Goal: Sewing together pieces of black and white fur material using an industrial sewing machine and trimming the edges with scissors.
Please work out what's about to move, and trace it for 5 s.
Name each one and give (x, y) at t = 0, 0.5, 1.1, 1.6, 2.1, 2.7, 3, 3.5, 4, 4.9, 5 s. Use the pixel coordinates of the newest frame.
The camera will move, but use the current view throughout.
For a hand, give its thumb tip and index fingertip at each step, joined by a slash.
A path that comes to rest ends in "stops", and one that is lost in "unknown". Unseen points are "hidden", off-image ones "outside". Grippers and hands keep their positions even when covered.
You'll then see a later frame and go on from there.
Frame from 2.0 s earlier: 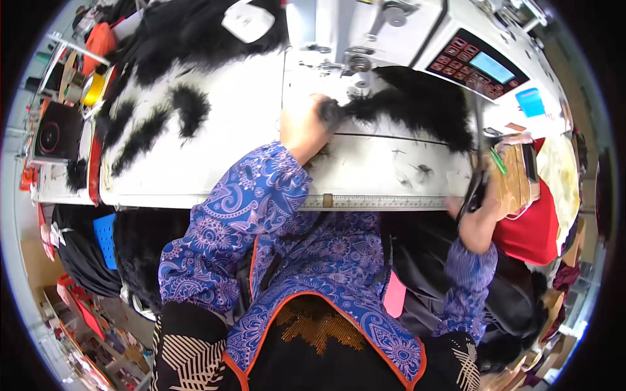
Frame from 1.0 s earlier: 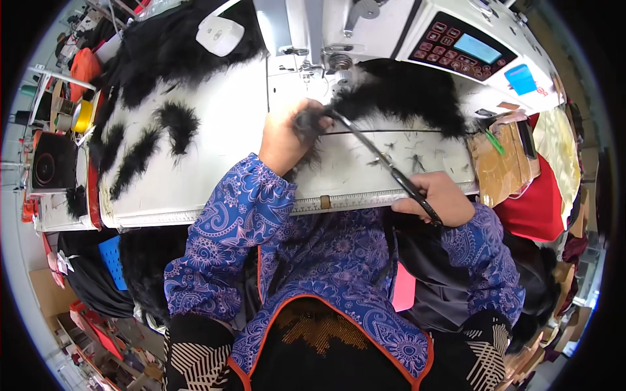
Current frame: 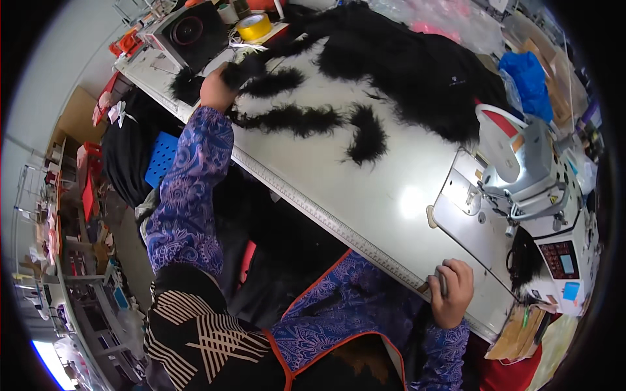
short black fur piece: (243, 72) (203, 85) (195, 83) stops
long black fur strip: (289, 49) (289, 49) (289, 49) (278, 51) (228, 26) (270, 49) (229, 26) outside (389, 208) (456, 247) (456, 246)
left hand: (236, 82)/(234, 64) (204, 98)/(193, 86) (162, 68)/(157, 64) (253, 70)/(247, 63) (223, 10)/(229, 8) (250, 60)/(246, 56) (200, 36)/(200, 37) outside (324, 163)/(350, 154) (351, 78)/(338, 78) (340, 91)/(337, 78)

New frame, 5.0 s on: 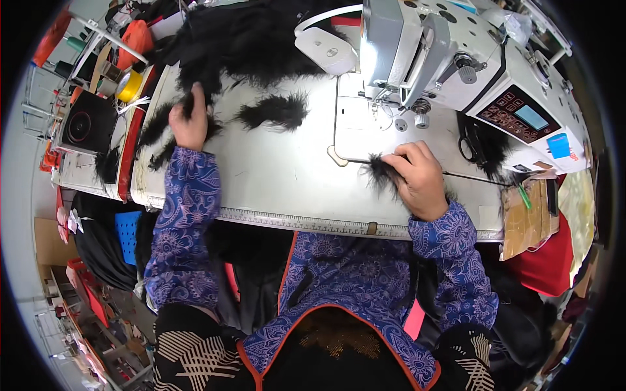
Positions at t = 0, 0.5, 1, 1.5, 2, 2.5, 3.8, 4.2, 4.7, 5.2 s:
green thread snips: (524, 196) (524, 196) (524, 196) (524, 196) (524, 196) (524, 196) (524, 196) (524, 196) (525, 198) (409, 156)
long black fur strip: (381, 171) (375, 164) (363, 156) (361, 147) (378, 143) (356, 122) (309, 127) stops
curved black fur strip: (273, 111) (273, 111) (273, 111) (273, 111) (273, 111) (256, 110) (231, 96) stops
left hand: (205, 99)/(199, 89) (299, 123)/(308, 116) (335, 128)/(347, 119) (346, 145)/(357, 131) (331, 129)/(343, 122) (283, 136)/(271, 79) (343, 140)/(361, 130) (371, 173)/(382, 169) (370, 144)/(376, 139) (371, 141)/(379, 136)
right hand: (391, 170)/(390, 158) (383, 165)/(384, 153) (379, 166)/(380, 154) (379, 154)/(378, 144) (434, 173)/(435, 161) (408, 163)/(415, 139) (391, 146)/(393, 142) (426, 230)/(427, 222) (522, 203)/(526, 195) (398, 161)/(419, 165)

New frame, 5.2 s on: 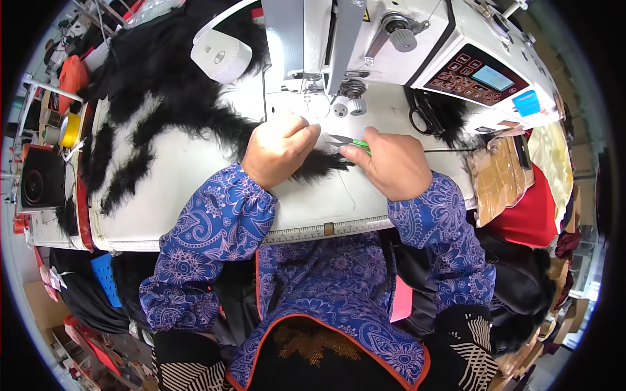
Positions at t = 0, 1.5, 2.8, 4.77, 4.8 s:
green thread snips: (354, 144) (366, 130) stops
left hand: (311, 135)/(319, 128) (298, 106)/(294, 101) (304, 107)/(304, 100) (309, 104)/(309, 95) (309, 104)/(308, 95)
right hand: (345, 150)/(369, 149) (505, 121)/(507, 111) (319, 106)/(326, 102) (321, 105)/(317, 93) (321, 105)/(317, 94)

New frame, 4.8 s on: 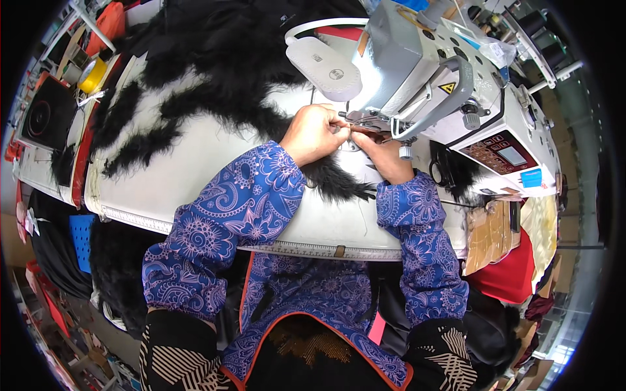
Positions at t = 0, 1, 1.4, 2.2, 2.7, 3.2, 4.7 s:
long black fur strip: (289, 142) (289, 142) (289, 142) (289, 142) (296, 141) (316, 142) (420, 157)
tapered black fur strip: (143, 147) (143, 147) (143, 147) (143, 147) (143, 147) (143, 147) (283, 131)
left hand: (345, 132)/(346, 123) (328, 161)/(329, 154) (329, 159)/(328, 154) (336, 154)/(344, 141) (333, 184)/(340, 174) (259, 139)/(271, 119) (329, 155)/(335, 147)
right hand: (355, 136)/(353, 124) (388, 131)/(385, 119) (350, 134)/(357, 133) (384, 124)/(385, 108) (371, 182)/(370, 164) (362, 189)/(360, 172) (375, 181)/(365, 167)

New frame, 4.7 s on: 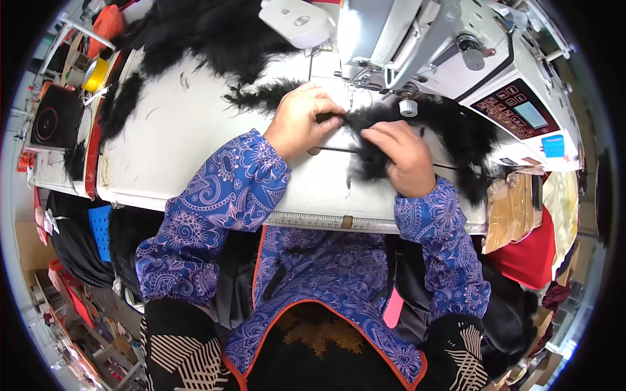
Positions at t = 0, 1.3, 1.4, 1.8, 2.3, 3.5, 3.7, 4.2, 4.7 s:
long black fur strip: (430, 117) (442, 120) (442, 120) (443, 120) stops
tapered black fur strip: (279, 98) (282, 95) (283, 94) (280, 90) stops
left hand: (335, 122)/(340, 113) (339, 122)/(343, 112) (340, 120)/(344, 110) (344, 105)/(344, 97) (339, 101)/(335, 98) (338, 100)/(340, 95) (338, 112)/(342, 105) (338, 104)/(339, 98) (341, 100)/(341, 97)
right hand: (385, 147)/(373, 132) (365, 126)/(364, 112) (364, 123)/(364, 110) (364, 110)/(364, 99) (363, 108)/(366, 100) (363, 110)/(367, 96) (364, 118)/(364, 106) (365, 112)/(365, 102) (365, 104)/(369, 97)

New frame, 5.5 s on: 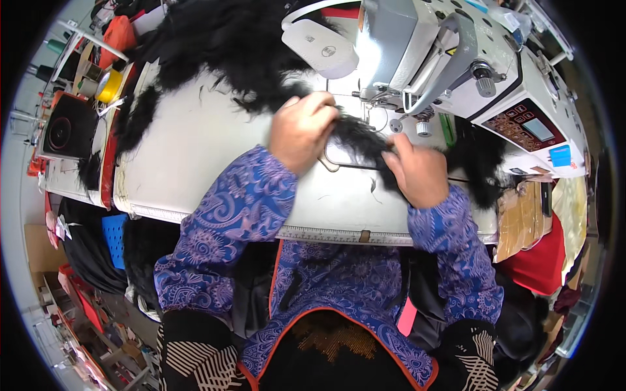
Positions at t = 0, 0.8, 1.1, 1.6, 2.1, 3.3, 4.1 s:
large black scissors: hidden (464, 143) (470, 143) (469, 208) (396, 237) (462, 168) (462, 168)
long black fur strip: (381, 152) (207, 117) (155, 114) (165, 116) (173, 117) (152, 124) (196, 182)
tapered black fur strip: (282, 100) (276, 116) (275, 121) (323, 151) (341, 179) (287, 181) (380, 195)
left hand: (332, 123)/(334, 114) (114, 22)/(112, 7) (259, 131)/(266, 110) (305, 163)/(317, 149) (321, 181)/(340, 173) (310, 193)/(322, 179) (245, 202)/(245, 188)
right hand: (385, 160)/(392, 148) (468, 151)/(473, 136) (464, 149)/(474, 136) (459, 256)/(477, 238) (388, 288)/(398, 282) (363, 226)/(362, 197) (481, 211)/(479, 197)

